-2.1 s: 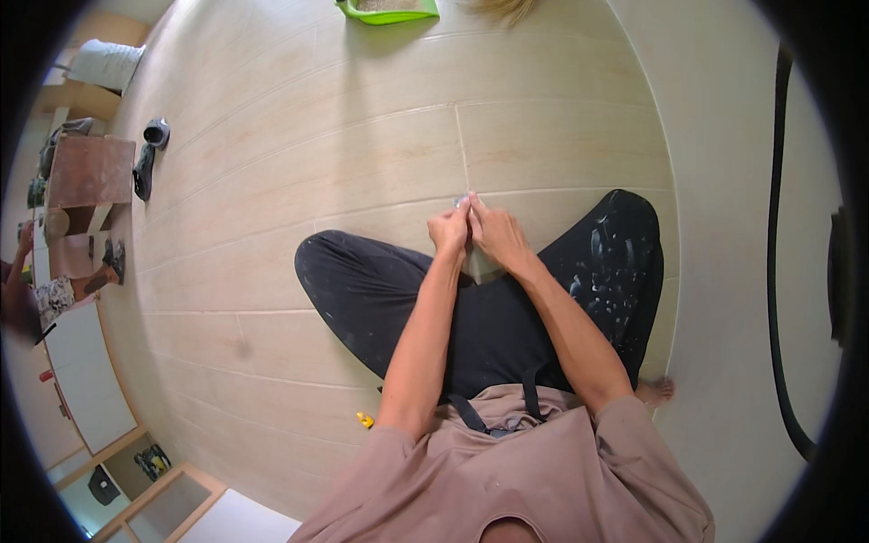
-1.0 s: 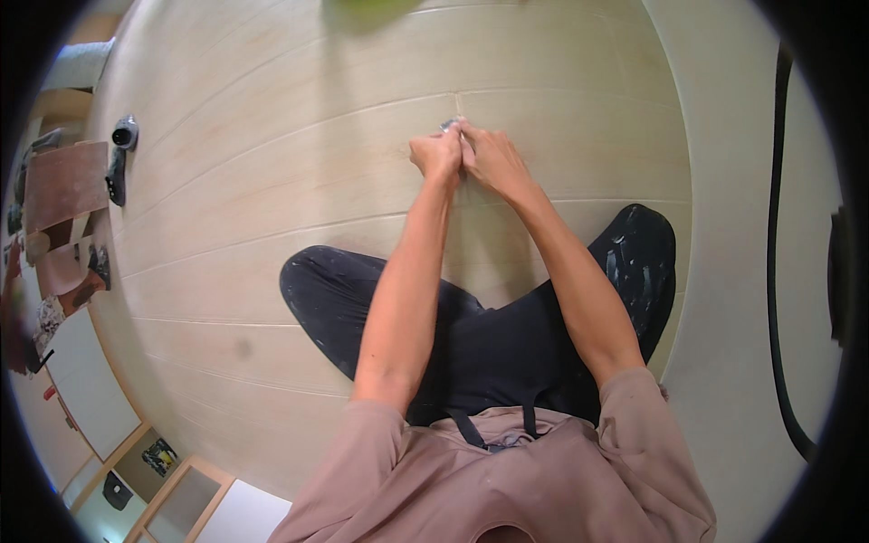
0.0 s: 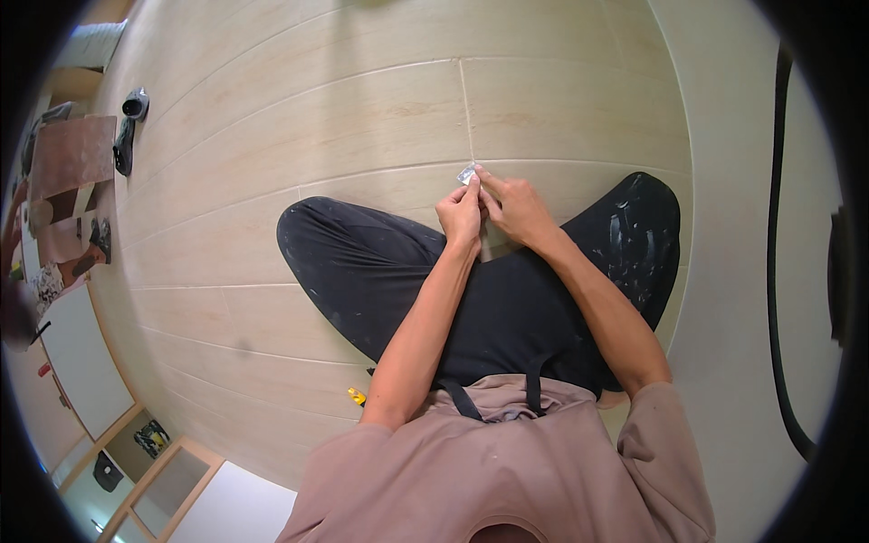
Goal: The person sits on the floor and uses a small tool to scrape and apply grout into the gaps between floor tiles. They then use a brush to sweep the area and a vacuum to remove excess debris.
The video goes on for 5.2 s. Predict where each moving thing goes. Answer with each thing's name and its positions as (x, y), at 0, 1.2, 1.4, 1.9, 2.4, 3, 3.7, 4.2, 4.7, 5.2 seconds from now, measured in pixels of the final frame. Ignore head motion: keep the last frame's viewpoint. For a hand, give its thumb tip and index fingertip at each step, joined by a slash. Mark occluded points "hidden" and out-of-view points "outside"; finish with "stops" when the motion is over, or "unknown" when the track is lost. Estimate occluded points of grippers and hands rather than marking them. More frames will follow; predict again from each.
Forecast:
small scraper with cream handle and metal blade: (471, 182) (465, 171) (466, 163) (463, 131) (456, 78) (476, 184) (465, 168) (471, 168) (463, 106) (459, 96)
left hand: (474, 176)/(483, 186) (469, 166)/(471, 184) (467, 152)/(469, 171) (469, 123)/(470, 140) (460, 76)/(458, 89) (479, 178)/(488, 192) (470, 160)/(472, 176) (473, 159)/(472, 176) (468, 96)/(467, 112) (467, 88)/(467, 105)
right hand: (484, 193)/(476, 168) (477, 184)/(475, 159) (475, 173)/(474, 150) (472, 141)/(471, 124) (466, 87)/(463, 80) (488, 197)/(482, 171) (477, 181)/(474, 156) (479, 179)/(477, 155) (471, 109)/(471, 95) (474, 103)/(472, 87)

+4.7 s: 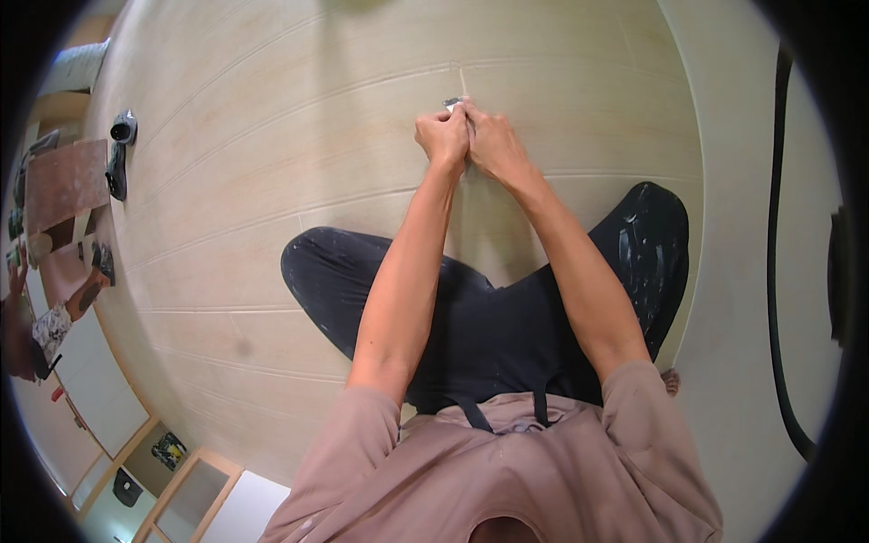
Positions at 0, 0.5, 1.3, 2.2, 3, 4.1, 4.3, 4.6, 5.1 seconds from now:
small scraper with cream handle and metal blade: (458, 111) (453, 101) (612, 40) (253, 220) (488, 217) (555, 34) outside (519, 242) (547, 254)
left hand: (462, 100)/(462, 117) (461, 94)/(462, 110) (349, 317)/(328, 311) (365, 383)/(346, 373) (361, 373)/(340, 363) (484, 295)/(478, 285) (479, 248)/(475, 239) (493, 276)/(512, 257) (536, 252)/(546, 247)
right hand: (466, 116)/(465, 99) (469, 110)/(466, 91) (611, 60)/(588, 0) (264, 213)/(272, 202) (508, 224)/(476, 211) (566, 20)/outside (518, 11)/outside (529, 245)/(497, 239) (566, 254)/(539, 243)

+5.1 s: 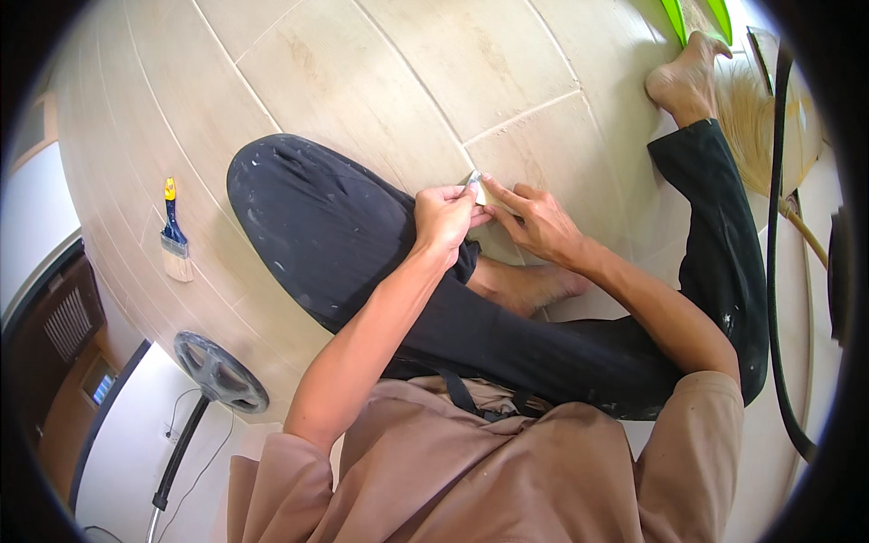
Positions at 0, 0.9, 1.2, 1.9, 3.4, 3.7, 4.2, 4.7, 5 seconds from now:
small scraper with cream handle and metal blade: (479, 191) (467, 169) (459, 156) (463, 164) (402, 63) (405, 57) (467, 167) stops
left hand: (475, 179)/(481, 187) (466, 169)/(468, 185) (464, 153)/(465, 168) (466, 155)/(472, 164) (402, 66)/(402, 75) (408, 58)/(415, 69) (468, 164)/(483, 177) (465, 164)/(476, 184) (467, 156)/(476, 173)
right hand: (493, 209)/(485, 177) (483, 200)/(474, 166) (479, 192)/(471, 160) (480, 189)/(473, 156) (411, 88)/(409, 73) (418, 82)/(408, 56) (484, 193)/(473, 156) stops

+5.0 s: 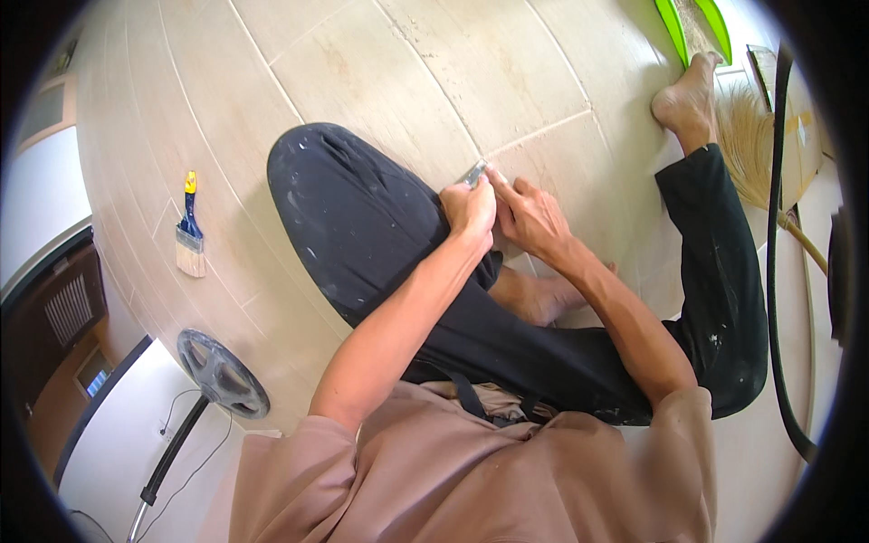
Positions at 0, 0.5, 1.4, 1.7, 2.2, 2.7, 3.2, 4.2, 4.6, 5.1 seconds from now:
small scraper with cream handle and metal blade: (479, 176) (470, 173) (473, 160) (472, 171) (459, 140) (463, 153) (459, 146) (427, 88) (393, 35) (391, 43)
left hand: (483, 171)/(491, 187) (473, 167)/(480, 185) (484, 163)/(486, 183) (473, 165)/(478, 184) (462, 142)/(466, 164) (468, 150)/(472, 173) (460, 140)/(466, 163) (430, 86)/(433, 101) (400, 31)/(392, 51) (396, 39)/(393, 52)
right hand: (498, 200)/(486, 165) (489, 195)/(477, 159) (496, 192)/(485, 158) (489, 189)/(479, 157) (479, 168)/(468, 135) (485, 178)/(474, 140) (478, 168)/(466, 131) (438, 106)/(434, 82) (406, 54)/(402, 41) (407, 57)/(402, 42)

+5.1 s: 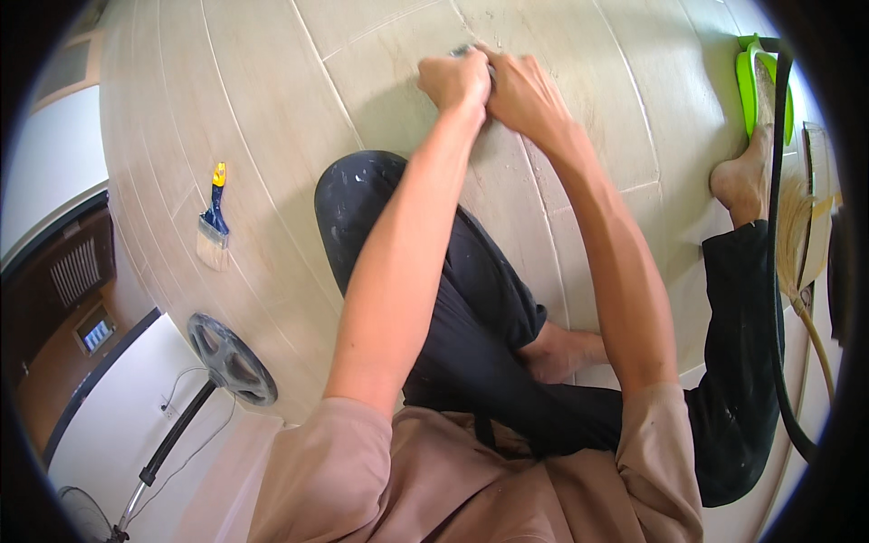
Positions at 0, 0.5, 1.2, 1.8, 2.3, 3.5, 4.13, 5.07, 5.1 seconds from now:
small scraper with cream handle and metal blade: (471, 57) (481, 74) (476, 55) (472, 57) (461, 30) (456, 12) (534, 208) (513, 167) (509, 157)
left hand: (477, 53)/(470, 66) (487, 70)/(482, 83) (480, 48)/(468, 59) (476, 49)/(473, 65) (467, 29)/(461, 43) (455, 13)/(445, 25) (544, 213)/(552, 212) (521, 179)/(526, 187) (517, 164)/(520, 173)
right hand: (489, 79)/(483, 59) (498, 96)/(492, 75) (486, 71)/(479, 50) (488, 72)/(479, 53) (477, 50)/(467, 33) (471, 36)/(464, 29) (558, 241)/(551, 194) (531, 210)/(528, 161) (526, 197)/(523, 148)

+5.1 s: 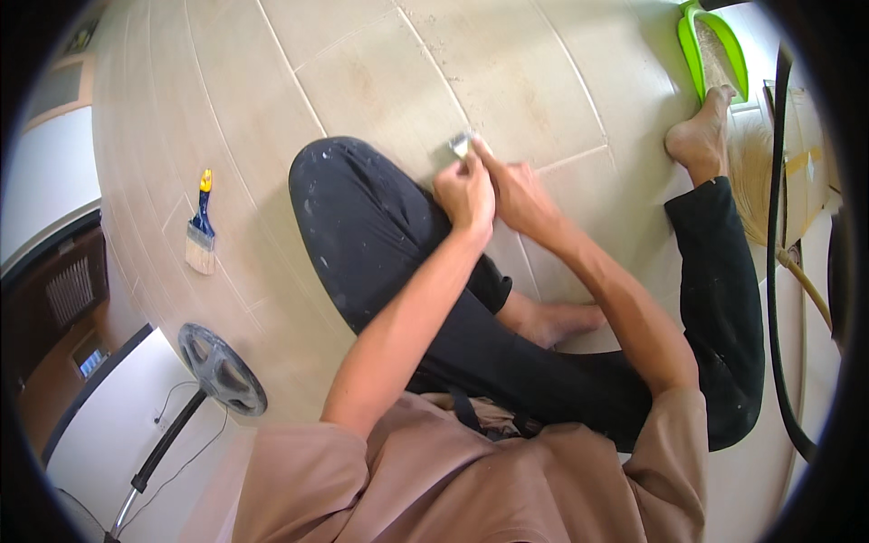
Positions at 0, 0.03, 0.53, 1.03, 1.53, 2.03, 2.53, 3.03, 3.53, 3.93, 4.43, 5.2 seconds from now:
small scraper with cream handle and metal blade: (464, 148) (460, 139) (477, 163) (446, 112) (469, 147) (436, 86) (408, 42) (402, 21) (393, 11) outside outside outside
left hand: (473, 158)/(481, 167) (468, 145)/(474, 155) (487, 166)/(490, 189) (459, 112)/(461, 129) (478, 151)/(481, 173) (443, 86)/(445, 109) (413, 38)/(415, 59) (405, 21)/(407, 43) (399, 9)/(400, 21) outside/(387, 10) outside/(390, 6) (418, 67)/(420, 75)
right hand: (486, 185)/(478, 140) (479, 174)/(472, 129) (498, 193)/(490, 159) (467, 141)/(461, 100) (488, 174)/(484, 142) (458, 115)/(450, 78) (422, 57)/(420, 30) (423, 41)/(417, 25) (412, 20)/(401, 15) (401, 11)/(393, 10) (403, 14)/(401, 18) outside

